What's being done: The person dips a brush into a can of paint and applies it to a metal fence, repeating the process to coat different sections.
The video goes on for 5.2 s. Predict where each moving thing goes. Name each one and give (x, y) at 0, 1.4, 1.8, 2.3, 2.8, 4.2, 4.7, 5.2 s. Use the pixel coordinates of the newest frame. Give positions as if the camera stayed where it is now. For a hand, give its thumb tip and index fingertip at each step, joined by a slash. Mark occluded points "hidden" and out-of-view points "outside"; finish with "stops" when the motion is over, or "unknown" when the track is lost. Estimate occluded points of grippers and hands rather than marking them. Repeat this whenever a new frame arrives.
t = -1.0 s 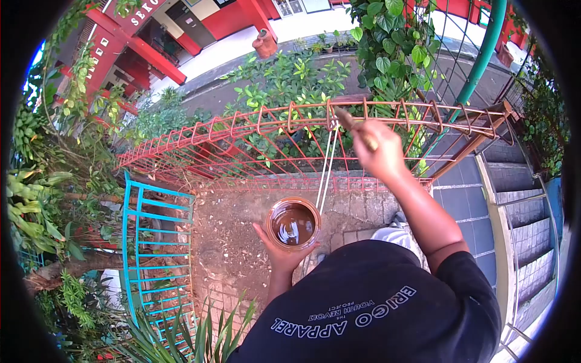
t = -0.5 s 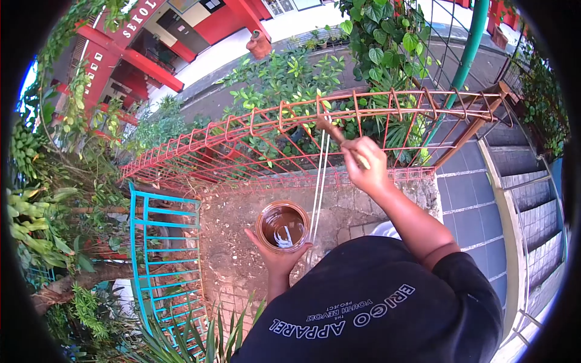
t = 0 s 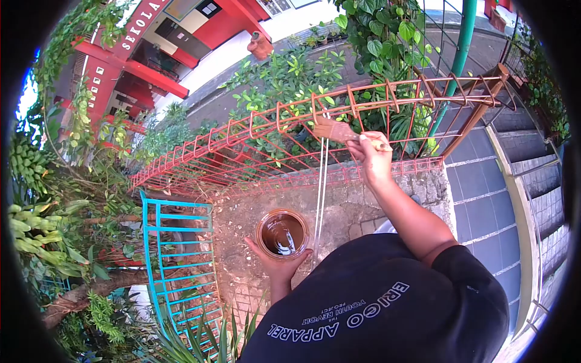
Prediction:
open can of brown paint: (282, 234) (281, 242) (277, 248) (272, 253) (274, 247) (280, 238) (283, 238) (281, 229)
wooden-handled paintbrush: (348, 135) (348, 152) (320, 153) (329, 71) (315, 71) (327, 82) (332, 82) (296, 195)
left hand: (309, 251)/(241, 238) (304, 258)/(244, 245) (301, 263)/(245, 254) (297, 264)/(242, 259) (302, 257)/(244, 256) (306, 250)/(247, 245) (310, 248)/(250, 247) (307, 236)/(242, 236)
right hand: (361, 136)/(363, 133) (359, 156)/(361, 149) (327, 160)/(322, 157) (332, 64)/(335, 63) (312, 63)/(317, 58) (331, 85)/(334, 79) (330, 81)/(336, 74) (299, 189)/(304, 166)

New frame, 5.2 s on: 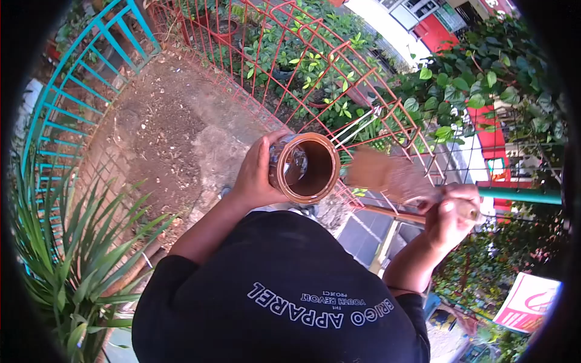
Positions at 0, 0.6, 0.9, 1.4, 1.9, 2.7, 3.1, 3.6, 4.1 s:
open can of brown paint: (304, 168) (311, 171) (308, 159) (295, 151) (287, 137) (272, 128) (242, 135) (225, 153) (220, 167)
wooden-handled paintbrush: (409, 186) (369, 178) (373, 170) (350, 169) (374, 169) (389, 55) (384, 50) (397, 46) (379, 35)
left hand: (302, 191)/(266, 135) (304, 188)/(292, 153) (303, 182)/(287, 139) (293, 178)/(273, 125) (285, 172)/(251, 106) (284, 161)/(232, 107) (254, 164)/(199, 119) (245, 176)/(179, 145) (240, 186)/(173, 164)
right hand: (442, 201)/(450, 190) (386, 178)/(391, 177) (403, 173)/(400, 172) (384, 179)/(379, 179) (404, 186)/(398, 183) (399, 51)/(401, 53) (392, 47)/(395, 48) (402, 40)/(404, 41) (388, 31)/(390, 29)

